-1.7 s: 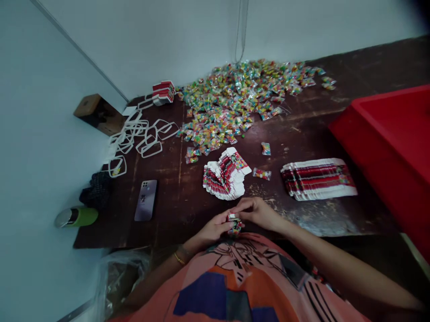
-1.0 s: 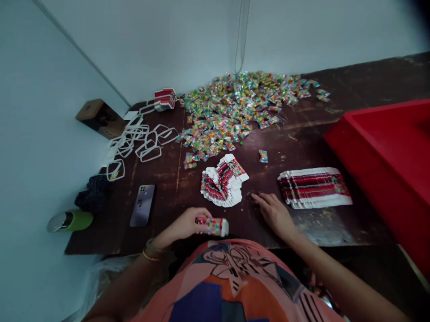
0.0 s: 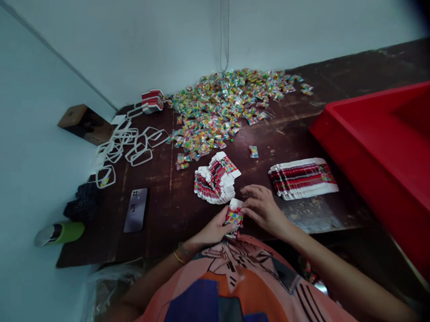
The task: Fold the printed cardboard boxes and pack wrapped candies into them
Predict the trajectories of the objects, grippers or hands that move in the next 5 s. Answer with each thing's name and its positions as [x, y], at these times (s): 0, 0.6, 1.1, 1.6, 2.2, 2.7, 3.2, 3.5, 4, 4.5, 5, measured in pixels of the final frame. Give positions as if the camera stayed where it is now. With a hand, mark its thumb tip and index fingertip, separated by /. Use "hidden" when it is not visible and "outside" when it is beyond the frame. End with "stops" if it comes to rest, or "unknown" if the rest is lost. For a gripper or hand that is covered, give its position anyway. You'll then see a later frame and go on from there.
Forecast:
colorful printed candy box: [230, 166] [230, 166] [230, 166] [230, 166] [228, 164] [225, 205] [238, 218] [239, 225] [242, 233] [239, 236] [215, 235]
wrapped candy packet: [253, 151] [253, 151] [253, 151] [253, 151] [253, 151] [253, 151] [253, 151] [253, 151] [253, 151] [253, 151] [252, 166]
left hand: [240, 227]/[241, 211] [233, 214]/[241, 214] [235, 215]/[241, 205] [232, 204]/[238, 198] [219, 185]/[219, 176] [239, 211]/[236, 207] [240, 211]/[234, 204] [239, 224]/[235, 214] [241, 226]/[244, 207] [238, 232]/[244, 210] [215, 241]/[219, 229]
right hand: [243, 210]/[240, 211] [240, 215]/[235, 208] [237, 207]/[229, 203] [286, 231]/[287, 233] [235, 168]/[233, 159] [228, 202]/[229, 199] [238, 210]/[237, 208] [248, 212]/[243, 214] [243, 225]/[239, 225] [246, 232]/[234, 228] [248, 183]/[246, 172]

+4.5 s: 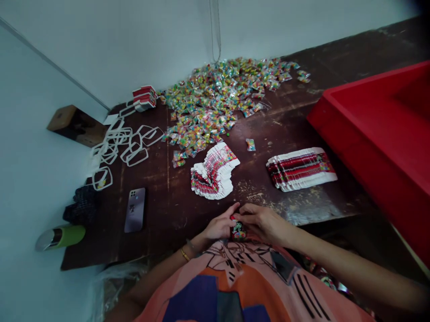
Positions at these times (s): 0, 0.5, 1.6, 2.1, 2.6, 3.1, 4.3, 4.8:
colorful printed candy box: [238, 230] [214, 230] [233, 207] [237, 207] [297, 214] hidden hidden hidden
colorful printed candy box: [229, 156] [229, 156] [229, 156] [229, 156] [229, 156] [226, 154] [231, 208] [238, 217]
wrapped candy packet: [251, 145] [249, 160] hidden hidden hidden hidden hidden hidden
left hand: [236, 226]/[242, 204] [214, 236]/[218, 224] [230, 196]/[241, 203] [238, 205]/[245, 198] [229, 194]/[237, 190] [225, 187]/[230, 185] [241, 216]/[241, 215] [237, 212]/[232, 200]
right hand: [245, 226]/[233, 223] [245, 177]/[243, 166] [241, 199]/[236, 192] [241, 199]/[233, 196] [281, 213]/[278, 213] [227, 158]/[233, 151] [233, 208]/[235, 208] [246, 203]/[244, 202]

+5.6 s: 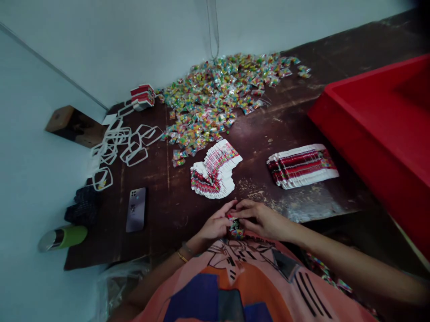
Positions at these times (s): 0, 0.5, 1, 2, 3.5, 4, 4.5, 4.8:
colorful printed candy box: [235, 226] [209, 229] [222, 193] [228, 206] [228, 197] [270, 203] hidden hidden
wrapped candy packet: hidden [225, 123] [242, 156] hidden hidden hidden hidden hidden
left hand: [234, 227]/[239, 201] [204, 235]/[210, 229] [228, 195]/[229, 187] [224, 191]/[238, 198] [234, 199]/[237, 192] [253, 175]/[252, 176] [227, 132]/[225, 130] [203, 162]/[205, 162]
right hand: [240, 223]/[228, 220] [227, 129]/[221, 121] [244, 151]/[239, 148] [239, 195]/[239, 193] [235, 184]/[231, 186] [273, 199]/[266, 195] unknown

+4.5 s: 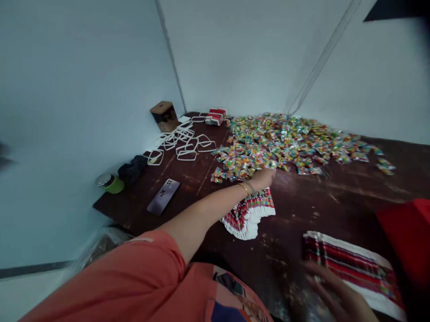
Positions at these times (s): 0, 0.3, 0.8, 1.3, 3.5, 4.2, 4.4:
colorful printed candy box: [267, 201] [267, 201] [267, 201] [267, 198] [241, 253] [236, 268] [226, 258]
left hand: [278, 180]/[276, 176] [245, 193]/[246, 194] [178, 232]/[181, 242] [143, 224]/[141, 227] [241, 260]/[251, 248] [231, 274]/[246, 250] [233, 260]/[240, 248]

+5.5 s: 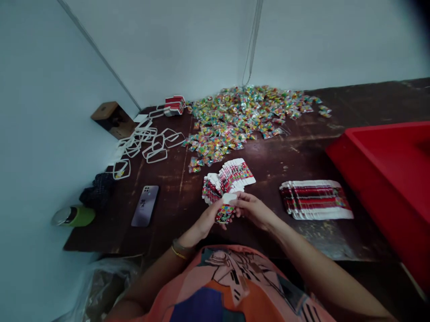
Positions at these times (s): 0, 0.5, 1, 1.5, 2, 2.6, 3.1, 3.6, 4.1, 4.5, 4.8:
colorful printed candy box: [245, 173] [245, 173] [245, 173] [244, 166] [253, 229] [263, 229] [247, 245] [244, 243] [239, 240] [222, 235] [226, 198]
wrapped candy packet: hidden hidden hidden hidden hidden hidden hidden hidden hidden [259, 133] [249, 157]
left hand: [223, 201]/[233, 205] [233, 207]/[240, 202] [240, 213]/[247, 211] [232, 201]/[235, 197] [251, 231]/[248, 229] [255, 224]/[247, 206] [241, 236]/[245, 232] [240, 234]/[250, 223] [241, 241]/[243, 219] [218, 241]/[222, 238] [230, 205]/[230, 196]
right hand: [232, 202]/[229, 200] [238, 205]/[232, 201] [307, 258]/[303, 254] [245, 166]/[247, 168] [247, 226]/[252, 220] [265, 218]/[261, 206] [251, 237]/[245, 236] [244, 230]/[237, 229] [241, 240]/[228, 234] [253, 139]/[254, 134] [245, 163]/[245, 165]

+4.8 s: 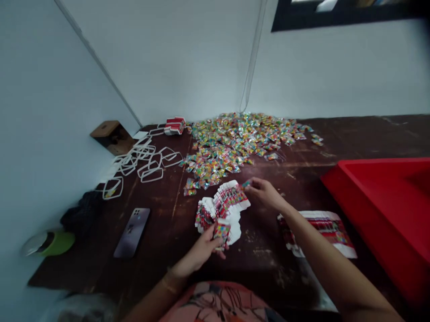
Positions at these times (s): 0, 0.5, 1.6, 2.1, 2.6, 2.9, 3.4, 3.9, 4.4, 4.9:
colorful printed candy box: [222, 233] [233, 247] [236, 249] hidden hidden hidden hidden hidden hidden hidden
colorful printed candy box: [240, 195] [240, 195] [240, 195] [240, 195] [235, 193] [226, 227] [238, 270] [241, 278] [235, 288] [230, 287]
left hand: [226, 241]/[227, 227] [234, 237]/[238, 240] [235, 237]/[243, 232] unknown
right hand: [243, 192]/[243, 193] [240, 238]/[234, 240] [239, 236]/[230, 230] unknown

